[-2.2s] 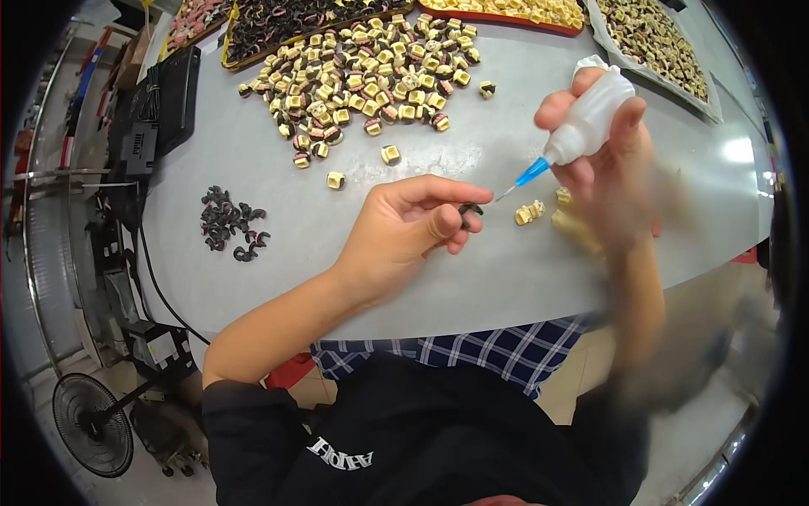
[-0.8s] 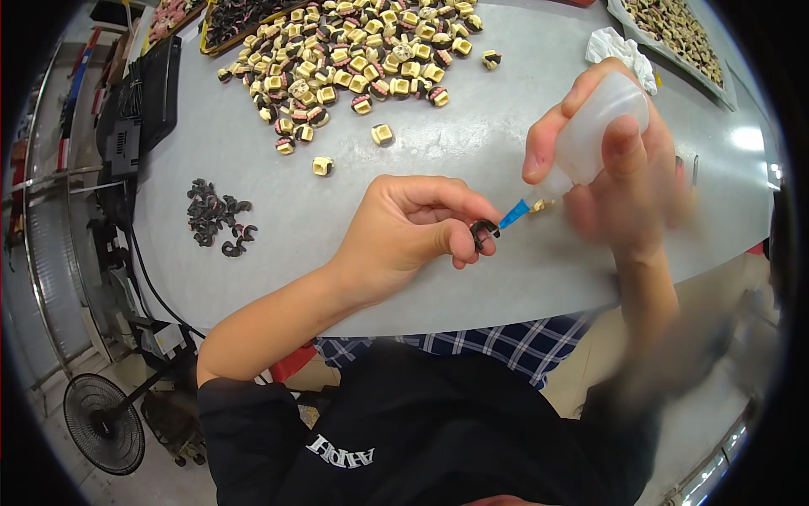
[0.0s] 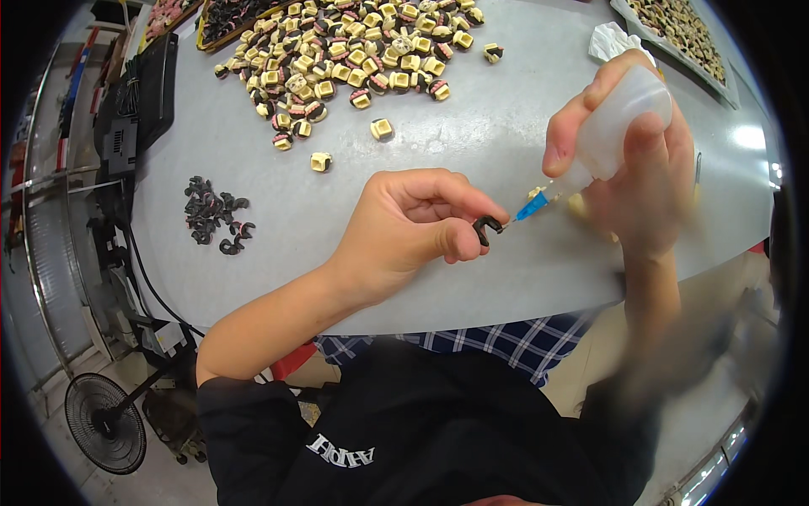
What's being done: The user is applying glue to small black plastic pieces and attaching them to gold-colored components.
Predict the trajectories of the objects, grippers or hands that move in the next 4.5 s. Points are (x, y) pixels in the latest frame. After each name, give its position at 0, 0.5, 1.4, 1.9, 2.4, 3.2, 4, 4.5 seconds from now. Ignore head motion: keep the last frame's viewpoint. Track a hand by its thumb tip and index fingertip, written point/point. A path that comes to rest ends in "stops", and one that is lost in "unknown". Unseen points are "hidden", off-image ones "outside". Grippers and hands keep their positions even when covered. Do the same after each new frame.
translucent glue bottle with blue nozzle: (614, 126) (614, 127) (612, 41) (592, 69) stops
black curved plastic piece: (485, 226) (489, 230) (473, 196) (456, 176) (452, 194) (455, 222) (466, 221) (459, 166)
pale gold plastic component: hidden hidden hidden hidden (589, 153) (472, 218) (478, 219) (469, 166)
left hand: (478, 244)/(490, 216) (479, 248)/(490, 217) (458, 209)/(478, 184) (439, 189)/(460, 161) (465, 222)/(454, 177) (468, 249)/(459, 201) (462, 205)/(479, 185) (445, 167)/(456, 139)
right hand: (670, 122)/(587, 96) (665, 130)/(587, 96) (624, 51)/(630, 28) (616, 143)/(620, 130) (592, 163)/(587, 137) (484, 223)/(480, 182) (489, 227)/(529, 148) (488, 177)/(509, 120)

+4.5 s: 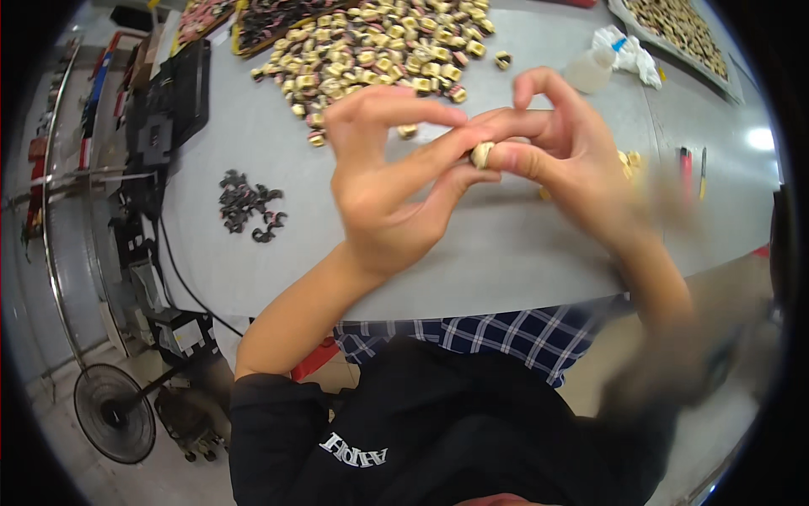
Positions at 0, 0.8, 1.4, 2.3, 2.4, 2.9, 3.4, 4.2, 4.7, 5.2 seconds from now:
translucent glue bottle with blue nozzle: (589, 70) (588, 63) (566, 33) (629, 58) (618, 63) (593, 84) (589, 108) (589, 116) (592, 111) (620, 86)
black curved plastic piece: hidden hidden (421, 190) (489, 181) (496, 181) (498, 185) (503, 219) stops
left hand: (462, 159)/(471, 131) (274, 199)/(268, 184) (414, 194)/(423, 168) (486, 181)/(495, 161) (488, 177)/(496, 160) (500, 195)/(507, 166) (491, 230)/(503, 201) stops
right hand: (499, 164)/(516, 116) (587, 60)/(606, 34) (577, 47)/(583, 8) (641, 53)/(601, 30) (656, 51)/(599, 32) (633, 59)/(572, 58) (634, 86)/(559, 76) (631, 102)/(562, 93) (641, 105)/(570, 86) (661, 102)/(602, 67)

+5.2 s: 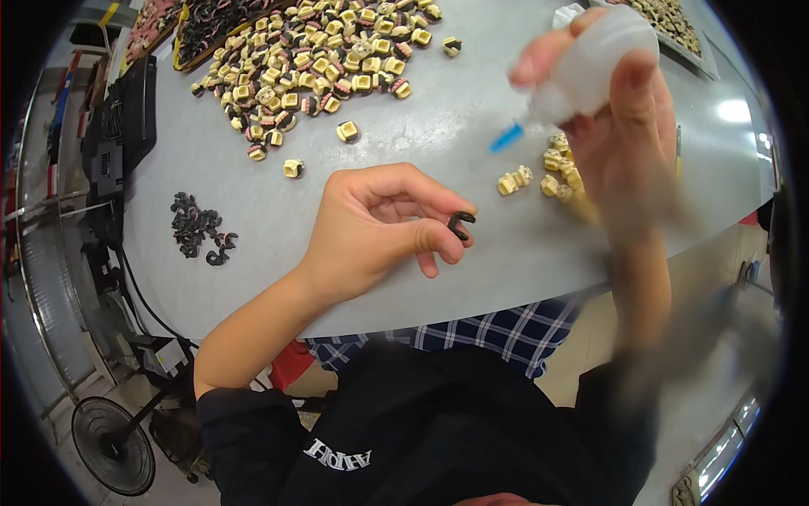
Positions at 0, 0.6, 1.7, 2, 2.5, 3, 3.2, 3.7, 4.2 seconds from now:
translucent glue bottle with blue nozzle: (592, 68) (534, 65) (545, 53) stops
black curved plastic piece: (459, 224) (444, 195) (417, 210) (419, 215) (427, 223) (437, 225) (446, 230) (436, 195) (432, 221)
pale gold plastic component: hidden hidden (478, 182) (453, 191) (444, 213) (451, 222) (460, 231) (450, 196) (446, 222)
left hand: (454, 236)/(459, 209) (450, 212)/(445, 185) (440, 233)/(415, 192) (435, 232)/(411, 193) (437, 234)/(424, 202) (427, 229)/(437, 193) (431, 237)/(453, 196) (435, 218)/(454, 169) (422, 217)/(456, 193)
right hand: (640, 85)/(565, 47) (543, 80)/(566, 37) (494, 197)/(460, 159) (470, 202)/(441, 159) (464, 215)/(451, 184) (458, 217)/(449, 175) (464, 219)/(485, 152) (463, 193)/(505, 129) (457, 215)/(501, 133)

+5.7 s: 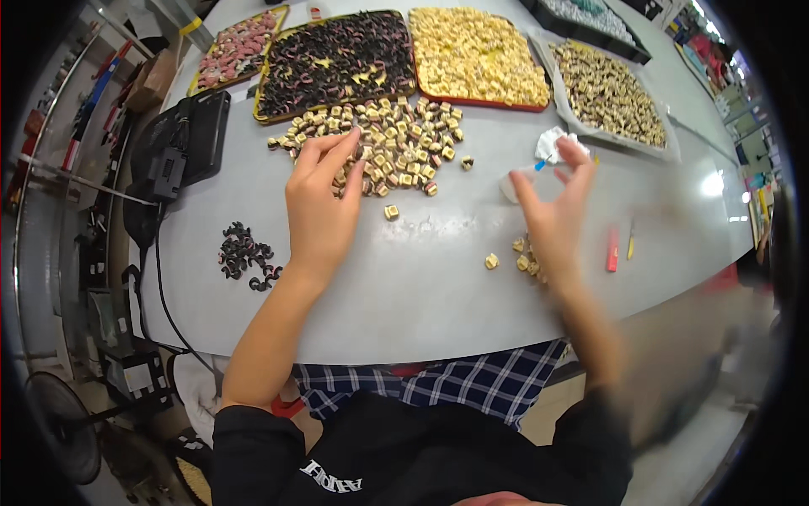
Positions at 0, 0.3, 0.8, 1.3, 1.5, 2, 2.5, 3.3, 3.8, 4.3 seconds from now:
left hand: (362, 163)/(361, 134) (292, 148)/(287, 132) (275, 263)/(264, 255) (268, 267)/(261, 275) (267, 267)/(258, 280) (267, 270)/(261, 282) (267, 271)/(262, 279) (267, 270)/(264, 280) (268, 272)/(265, 282) (355, 328)/(347, 320)
right hand: (524, 172)/(560, 148) (511, 184)/(518, 159) (523, 170)/(526, 153) (511, 175)/(517, 159) (508, 173)/(514, 154) (512, 176)/(516, 155) (511, 175)/(514, 155) (512, 174)/(516, 154) stops

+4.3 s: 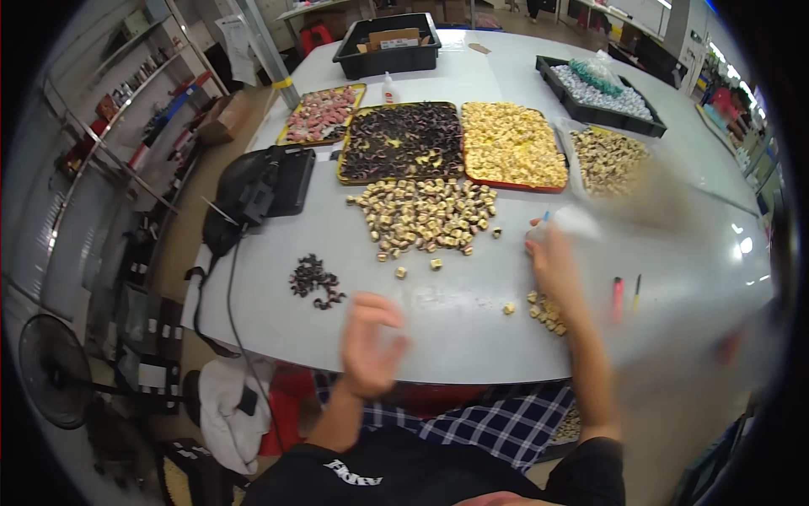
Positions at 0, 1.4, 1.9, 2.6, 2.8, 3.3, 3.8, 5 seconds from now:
left hand: (399, 332)/(395, 325) (420, 447)/outside unknown

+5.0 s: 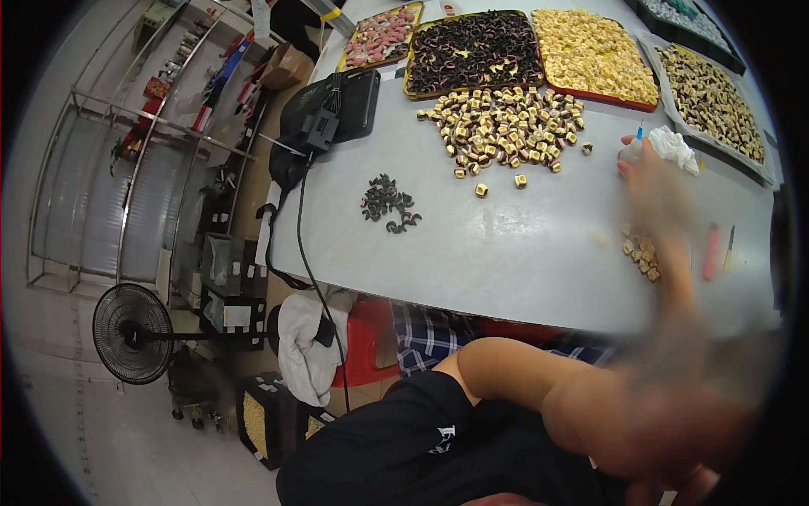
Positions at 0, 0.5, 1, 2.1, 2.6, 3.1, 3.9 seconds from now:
left hand: (611, 391)/(690, 395) (590, 409)/(669, 407) (594, 408)/(667, 397) (606, 392)/(658, 366) (611, 371)/(657, 343) (611, 369)/(652, 335) (431, 216)/(430, 204)

